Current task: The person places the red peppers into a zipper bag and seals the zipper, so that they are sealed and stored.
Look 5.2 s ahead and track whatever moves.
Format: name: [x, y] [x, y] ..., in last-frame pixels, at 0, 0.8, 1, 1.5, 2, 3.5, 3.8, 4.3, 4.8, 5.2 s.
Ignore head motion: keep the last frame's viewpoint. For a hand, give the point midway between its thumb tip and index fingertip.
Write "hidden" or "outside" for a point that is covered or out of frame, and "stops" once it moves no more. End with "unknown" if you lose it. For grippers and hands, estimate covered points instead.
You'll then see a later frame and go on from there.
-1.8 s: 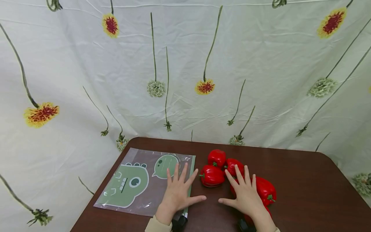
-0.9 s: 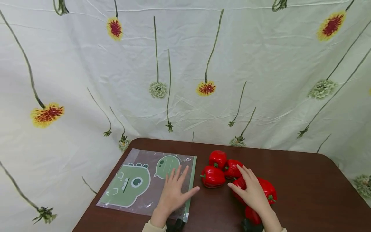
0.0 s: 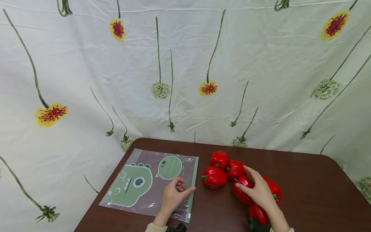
clear zipper bag with green cartoon print: [151, 182] [155, 181] [155, 181] [154, 181] [154, 179] [155, 178] [156, 178] [157, 178] stops
red bell pepper: [244, 190] [244, 189] [245, 189] [246, 189] [244, 185] [215, 178] [208, 178] [201, 176] [195, 173] [197, 169]
left hand: [182, 186] [184, 191] [183, 191] [180, 186] [177, 181] [175, 174] [175, 174] [177, 175] [177, 177] [180, 177]
right hand: [232, 174] [234, 179] [234, 179] [235, 179] [237, 174] [211, 169] [205, 168] [199, 166] [196, 164] [197, 163]

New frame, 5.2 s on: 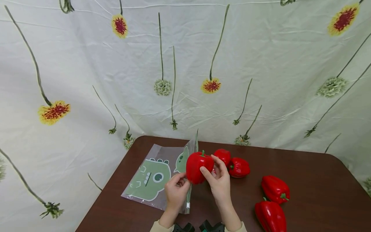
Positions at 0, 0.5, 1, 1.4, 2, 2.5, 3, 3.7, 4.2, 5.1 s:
red bell pepper: [199, 168] [201, 168] [200, 170] [199, 173] [181, 175] stops
red bell pepper: [218, 176] [218, 176] [218, 176] [218, 176] [218, 176] [218, 176] [218, 176] [218, 176] [217, 176] [224, 169]
left hand: [182, 176] [181, 173] [179, 172] [178, 172] [176, 171] stops
right hand: [200, 161] [201, 161] [200, 163] [197, 164] [202, 162] [216, 162] [216, 165] [215, 169] [214, 172] [220, 164]

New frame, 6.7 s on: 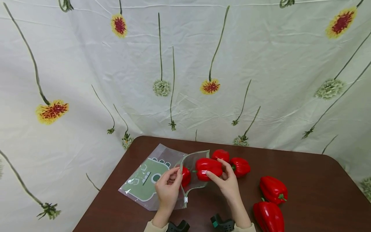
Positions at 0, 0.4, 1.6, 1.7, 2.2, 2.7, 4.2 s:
red bell pepper: [209, 169] [203, 172] [186, 180] [184, 180] stops
right hand: [206, 164] [201, 166] [186, 177] [184, 178] [188, 176] [208, 167] [234, 168]

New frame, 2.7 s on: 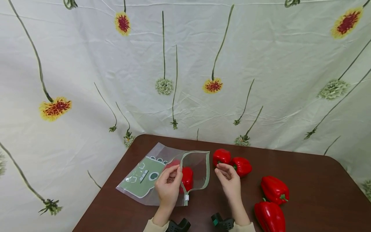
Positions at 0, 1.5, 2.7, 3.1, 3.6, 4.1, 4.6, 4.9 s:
red bell pepper: [241, 167] [241, 167] [238, 163] [229, 163] [217, 166] [201, 174] [195, 175] [192, 176]
right hand: [210, 166] [236, 167] [234, 164] [226, 164] [215, 166] [199, 172] [193, 173] [189, 175]

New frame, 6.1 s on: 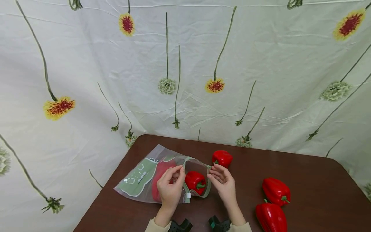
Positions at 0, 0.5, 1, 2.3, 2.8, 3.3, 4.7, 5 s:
right hand: [204, 170] [213, 167] [216, 167] [219, 161] [218, 160] [218, 160] [219, 167] [221, 168]

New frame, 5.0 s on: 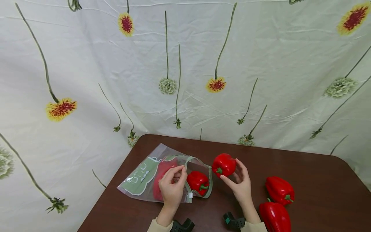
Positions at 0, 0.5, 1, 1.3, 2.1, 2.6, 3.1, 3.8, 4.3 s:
red bell pepper: [224, 165] [216, 169] [209, 172] [205, 174] [198, 175] [193, 174] [185, 175] stops
right hand: [222, 167] [215, 169] [208, 172] [203, 173] [197, 175] [193, 178] [192, 178] [222, 166] [245, 163]

